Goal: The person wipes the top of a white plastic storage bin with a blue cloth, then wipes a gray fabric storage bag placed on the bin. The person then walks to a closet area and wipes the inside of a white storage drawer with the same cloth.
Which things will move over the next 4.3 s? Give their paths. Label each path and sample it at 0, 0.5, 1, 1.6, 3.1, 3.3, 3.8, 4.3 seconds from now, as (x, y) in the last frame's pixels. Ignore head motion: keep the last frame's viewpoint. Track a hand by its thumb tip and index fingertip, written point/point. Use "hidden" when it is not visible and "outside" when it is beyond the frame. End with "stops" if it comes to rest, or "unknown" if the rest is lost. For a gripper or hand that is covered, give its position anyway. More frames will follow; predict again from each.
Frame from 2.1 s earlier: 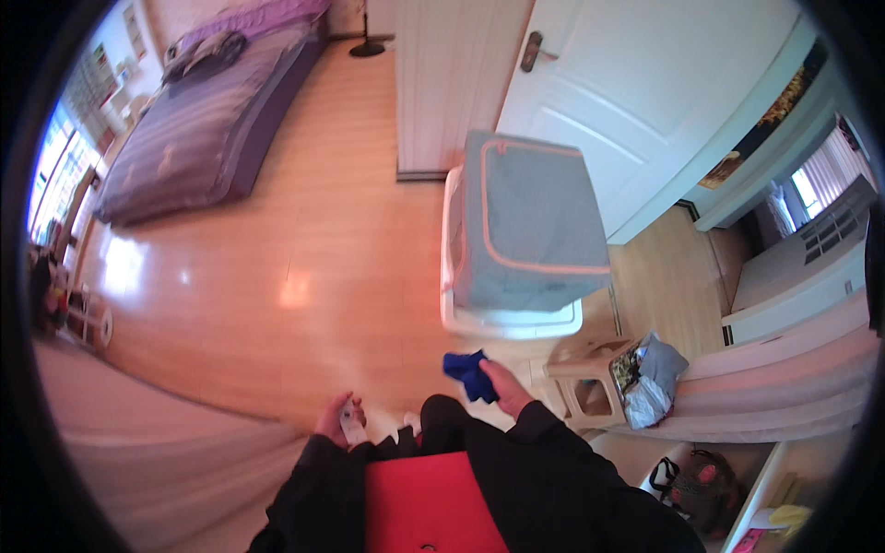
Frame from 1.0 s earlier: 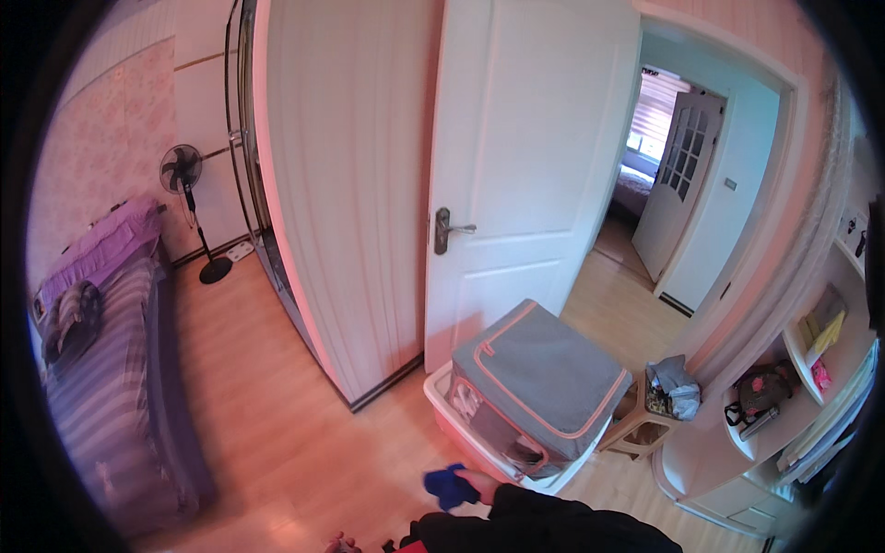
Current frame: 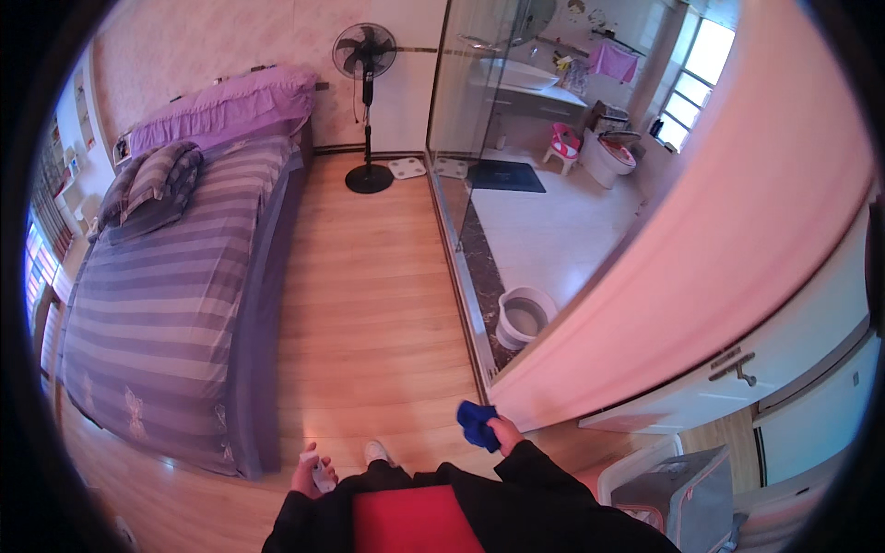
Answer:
blue cloth: (477, 424) (490, 430) (480, 304) (531, 261) (628, 225) (635, 214) (647, 194) hidden
small white paper tag: (319, 473) (325, 327) (378, 236) (500, 200) (585, 149) (599, 144) (618, 134) (644, 141)
left hand: (312, 456)/(309, 442) (328, 302)/(336, 305) (388, 223)/(390, 228) (516, 197)/(514, 201) (589, 147)/(590, 152) (601, 142)/(602, 148) (621, 134)/(622, 139) (647, 141)/(647, 144)
right hand: (486, 420)/(481, 419) (482, 436)/(487, 441) (489, 298)/(485, 299) (543, 262)/(538, 265) (629, 223)/(623, 224) (642, 215)/(636, 216) (654, 195)/(651, 197) (656, 205)/(651, 206)

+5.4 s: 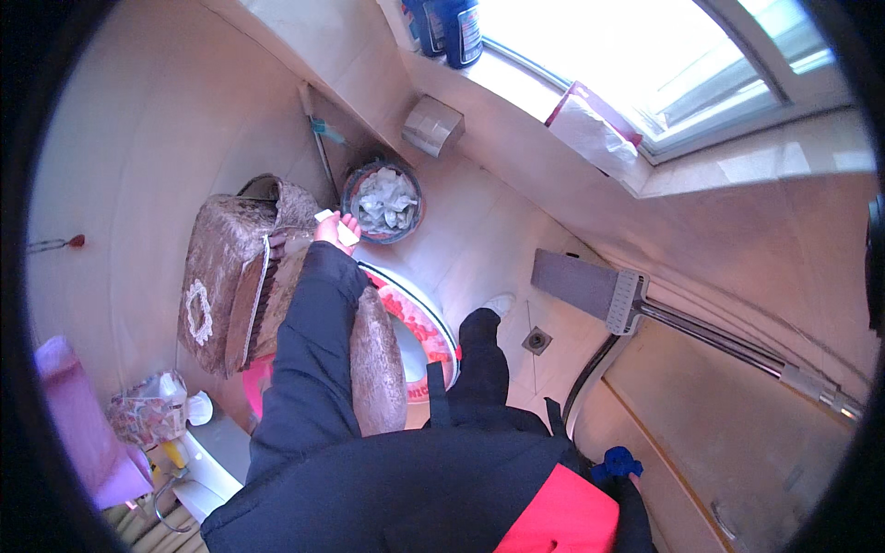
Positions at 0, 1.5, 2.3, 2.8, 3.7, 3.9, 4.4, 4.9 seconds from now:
blue cloth: (617, 466) (512, 520) (426, 538) (380, 513) outside outside outside outside
left hand: (333, 213)/(338, 210) (463, 365)/(472, 350) (460, 433)/(462, 435) (522, 527)/(521, 523) outside outside outside outside
right hand: (631, 451)/(620, 445) (523, 526)/(518, 516) (432, 548)/(432, 538) (380, 520)/(381, 513) outside outside outside outside

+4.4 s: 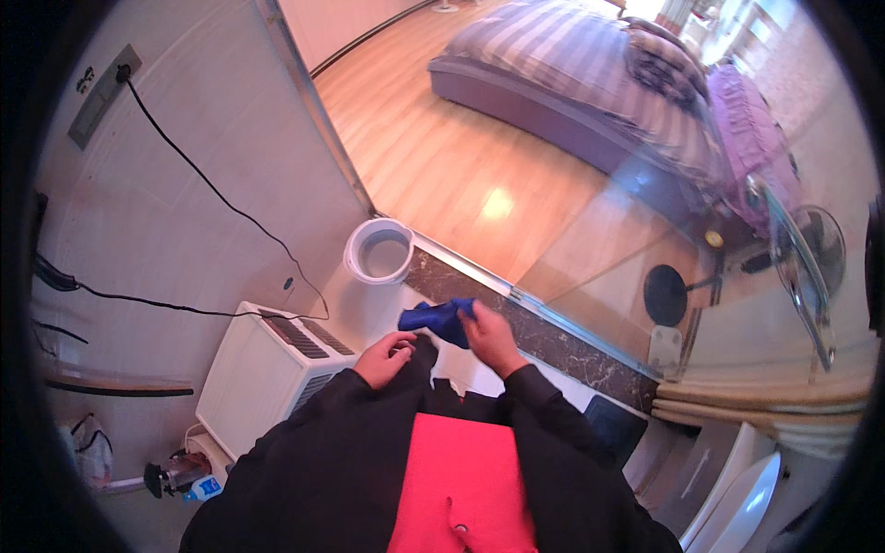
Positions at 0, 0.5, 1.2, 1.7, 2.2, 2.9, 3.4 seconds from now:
blue cloth: (440, 321) (466, 160) (463, 99) (417, 72) (369, 34) (280, 50) (248, 61)
left hand: (408, 353)/(412, 338) (426, 202)/(432, 199) (444, 110)/(445, 116) (427, 69)/(426, 72) (374, 62)/(377, 64) (281, 77)/(283, 80) (234, 91)/(236, 93)
right hand: (464, 307)/(464, 302) (466, 148)/(465, 159) (469, 75)/(469, 80) (432, 82)/(429, 91) (364, 39)/(365, 38) (277, 45)/(271, 54) (244, 60)/(248, 62)

